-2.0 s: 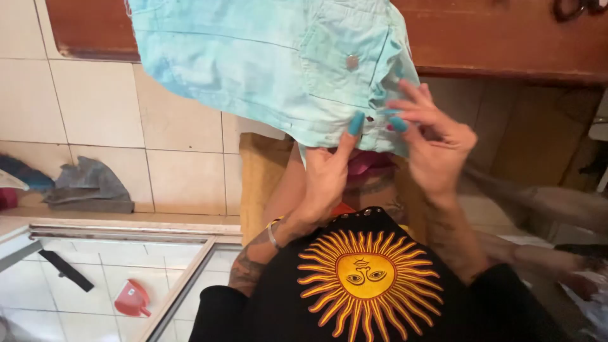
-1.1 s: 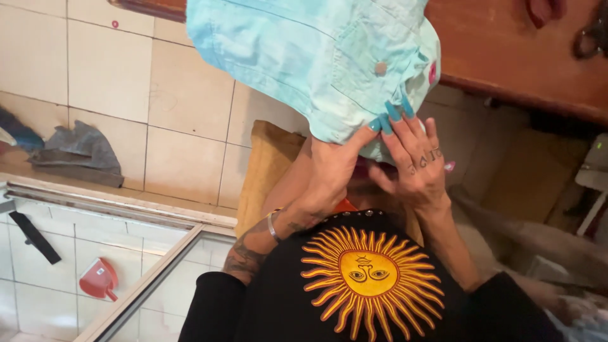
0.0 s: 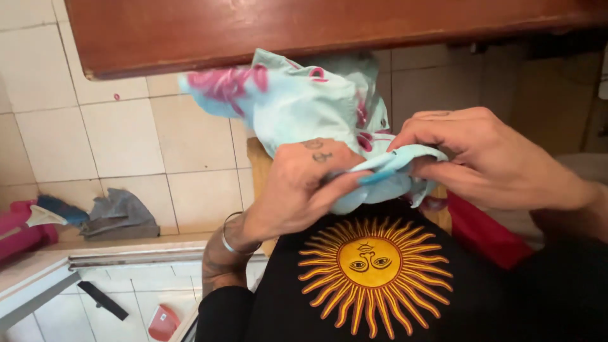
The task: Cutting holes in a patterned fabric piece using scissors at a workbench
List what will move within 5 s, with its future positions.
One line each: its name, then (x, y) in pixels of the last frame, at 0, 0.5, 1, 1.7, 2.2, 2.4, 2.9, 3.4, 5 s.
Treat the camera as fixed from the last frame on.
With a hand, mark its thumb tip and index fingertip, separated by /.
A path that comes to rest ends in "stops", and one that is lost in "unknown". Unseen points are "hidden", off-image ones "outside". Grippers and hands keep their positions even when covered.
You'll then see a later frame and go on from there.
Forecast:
light blue garment with pink pattern: (318, 123) (325, 131) (324, 136) (320, 135) (322, 140) (317, 135) (316, 135) (310, 138) (317, 130)
pink plastic grommet: hidden hidden hidden (358, 190) (354, 208) (349, 185) (348, 178) (356, 192) (329, 133)
left hand: (367, 176)/(367, 170) (396, 193)/(351, 153) (356, 185)/(350, 183) (349, 179)/(349, 189) (346, 188)/(348, 205) (338, 163)/(341, 178) (360, 180)/(343, 181) (361, 205)/(353, 204) (324, 128)/(330, 137)
right hand: (409, 167)/(395, 161) (382, 173)/(377, 172) (379, 180)/(375, 169) (367, 202)/(358, 187) (372, 214)/(354, 211) (359, 180)/(367, 193) (360, 170)/(371, 188) (352, 178)/(365, 184) outside

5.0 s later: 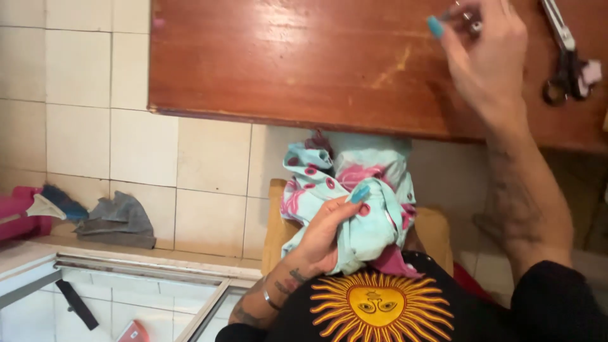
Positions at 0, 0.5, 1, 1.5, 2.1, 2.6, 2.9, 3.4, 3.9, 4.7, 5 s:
light blue garment with pink pattern: (353, 204) (343, 189) (341, 186) (339, 187) (341, 195) (340, 198) (345, 201) (348, 201) (360, 204) (367, 213) (387, 249)
pink plastic grommet: (364, 210) (350, 196) (351, 194) (348, 197) (354, 206) (356, 213) (357, 216) (361, 208) (403, 219) hidden hidden
white plastic ring: hidden hidden hidden hidden hidden outside (402, 16) (402, 109) (402, 216) hidden hidden
left hand: (360, 204)/(364, 214) (348, 190)/(351, 199) (350, 188)/(352, 197) (348, 191)/(349, 201) (353, 199)/(355, 209) (354, 206)/(357, 217) (354, 210)/(360, 218) (353, 201)/(363, 208) (380, 211)/(375, 238) (405, 232)/(397, 239) (487, 284)/(472, 286)

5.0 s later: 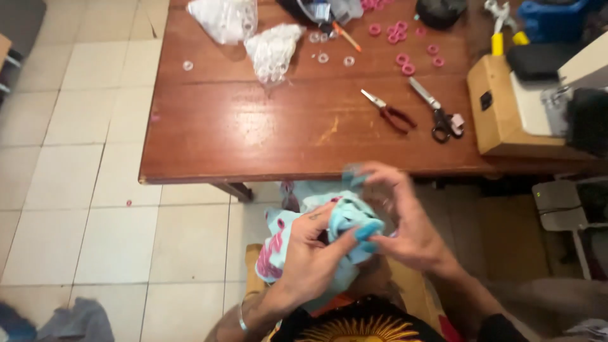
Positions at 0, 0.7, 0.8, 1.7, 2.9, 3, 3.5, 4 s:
light blue garment with pink pattern: (318, 228) (337, 227) (333, 227) (333, 218) (310, 221) (311, 221) (310, 222) (309, 227)
white plastic ring: hidden hidden (346, 220) hidden (331, 223) (332, 225) hidden hidden
left hand: (374, 224)/(367, 230) (347, 214)/(342, 217) (343, 213)/(342, 215) (342, 216)/(328, 225) (333, 227)/(322, 216) (333, 229)/(321, 219) (332, 235)/(321, 231) (332, 247)/(327, 240)
right hand: (361, 247)/(363, 183) (354, 218)/(362, 191) (354, 206)/(369, 179) (353, 228)/(354, 216) (339, 226)/(349, 226) (339, 226)/(348, 225) (329, 237)/(331, 187) (346, 261)/(320, 221)

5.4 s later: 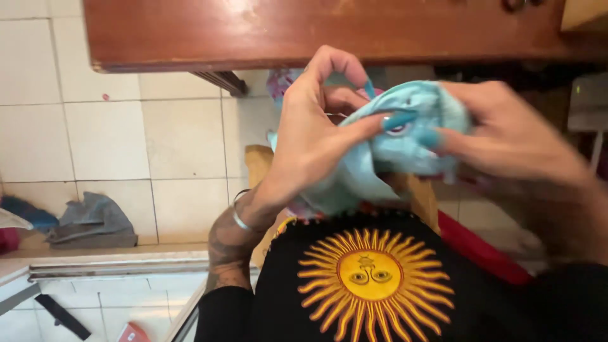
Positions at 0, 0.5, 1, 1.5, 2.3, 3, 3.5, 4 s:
light blue garment with pink pattern: (375, 143) (371, 125) (360, 117) (359, 118) (353, 120) (337, 121) stops
white plastic ring: (396, 127) (398, 123) (389, 133) (389, 136) (383, 142) (381, 132) (380, 135) (387, 130)
left hand: (395, 123)/(363, 89) (386, 122)/(366, 98) (392, 136)/(373, 137) (384, 122)/(386, 133) (376, 136)/(383, 135) (363, 127)/(375, 124) (367, 125)/(377, 129) (367, 119)/(379, 128)
right hand: (427, 140)/(410, 120) (396, 138)/(392, 137) (400, 143)/(388, 137) (396, 150)/(388, 139) (389, 155)/(389, 145) (377, 144)/(384, 131) (392, 127)/(388, 127) (396, 117)/(390, 126)

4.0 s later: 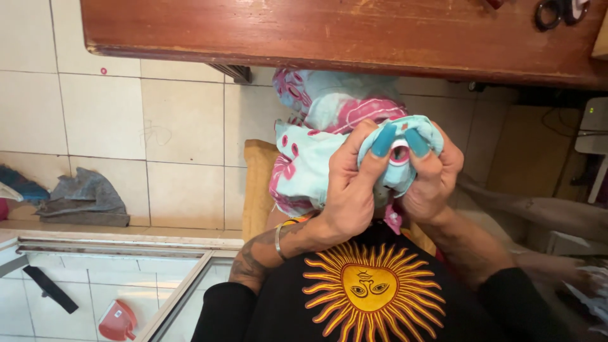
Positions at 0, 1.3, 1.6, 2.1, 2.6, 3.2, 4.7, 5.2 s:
light blue garment with pink pattern: (347, 138) (358, 140) (358, 139) (357, 138) (354, 141) (351, 139) (355, 128) (359, 129)
pink plastic grommet: (399, 154) (403, 159) (402, 160) (400, 162) (395, 165) (383, 158) hidden hidden
white plastic ring: (399, 153) (403, 158) (399, 167) (400, 162) (395, 165) (383, 157) (384, 136) (407, 145)
left hand: (379, 142)/(391, 152) (402, 148)/(397, 157) (399, 176)/(394, 171) (389, 153)/(392, 160) (389, 155)/(391, 162) (377, 144)/(382, 154) (377, 129)/(368, 152) (404, 133)/(395, 158)
right hand: (410, 138)/(401, 147) (400, 169)/(411, 166) (393, 170)/(402, 173) (413, 145)/(405, 152) (401, 143)/(403, 157) (385, 160)/(392, 153) (465, 109)/(497, 98) (424, 134)/(411, 154)

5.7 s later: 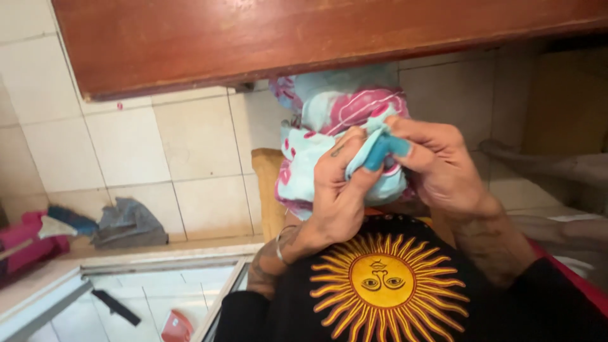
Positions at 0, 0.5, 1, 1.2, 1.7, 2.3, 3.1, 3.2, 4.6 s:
light blue garment with pink pattern: (344, 141) (334, 140) (333, 140) (334, 140) (332, 138) (320, 144) (320, 142) (316, 143) (322, 153)
pink plastic grommet: hidden (370, 153) (377, 154) (377, 150) (380, 162) (384, 178) (366, 172) (364, 171) (375, 194)
white plastic ring: (376, 152) (370, 153) (378, 153) (378, 149) (369, 150) (384, 178) (365, 169) (364, 171) (374, 193)
left hand: (382, 155)/(376, 173) (356, 138)/(364, 140) (366, 141)/(370, 149) (363, 136)/(369, 146) (361, 137)/(366, 152) (380, 166)/(380, 178) (375, 186)/(364, 169) (370, 184)/(364, 177) (368, 207)/(369, 199)
right hand: (395, 144)/(392, 160) (382, 140)/(378, 161) (377, 165)/(382, 168) (377, 162)/(381, 166) (382, 153)/(377, 165) (407, 165)/(395, 106) (376, 166)/(378, 161) (377, 169)/(373, 159) (394, 198)/(384, 182)

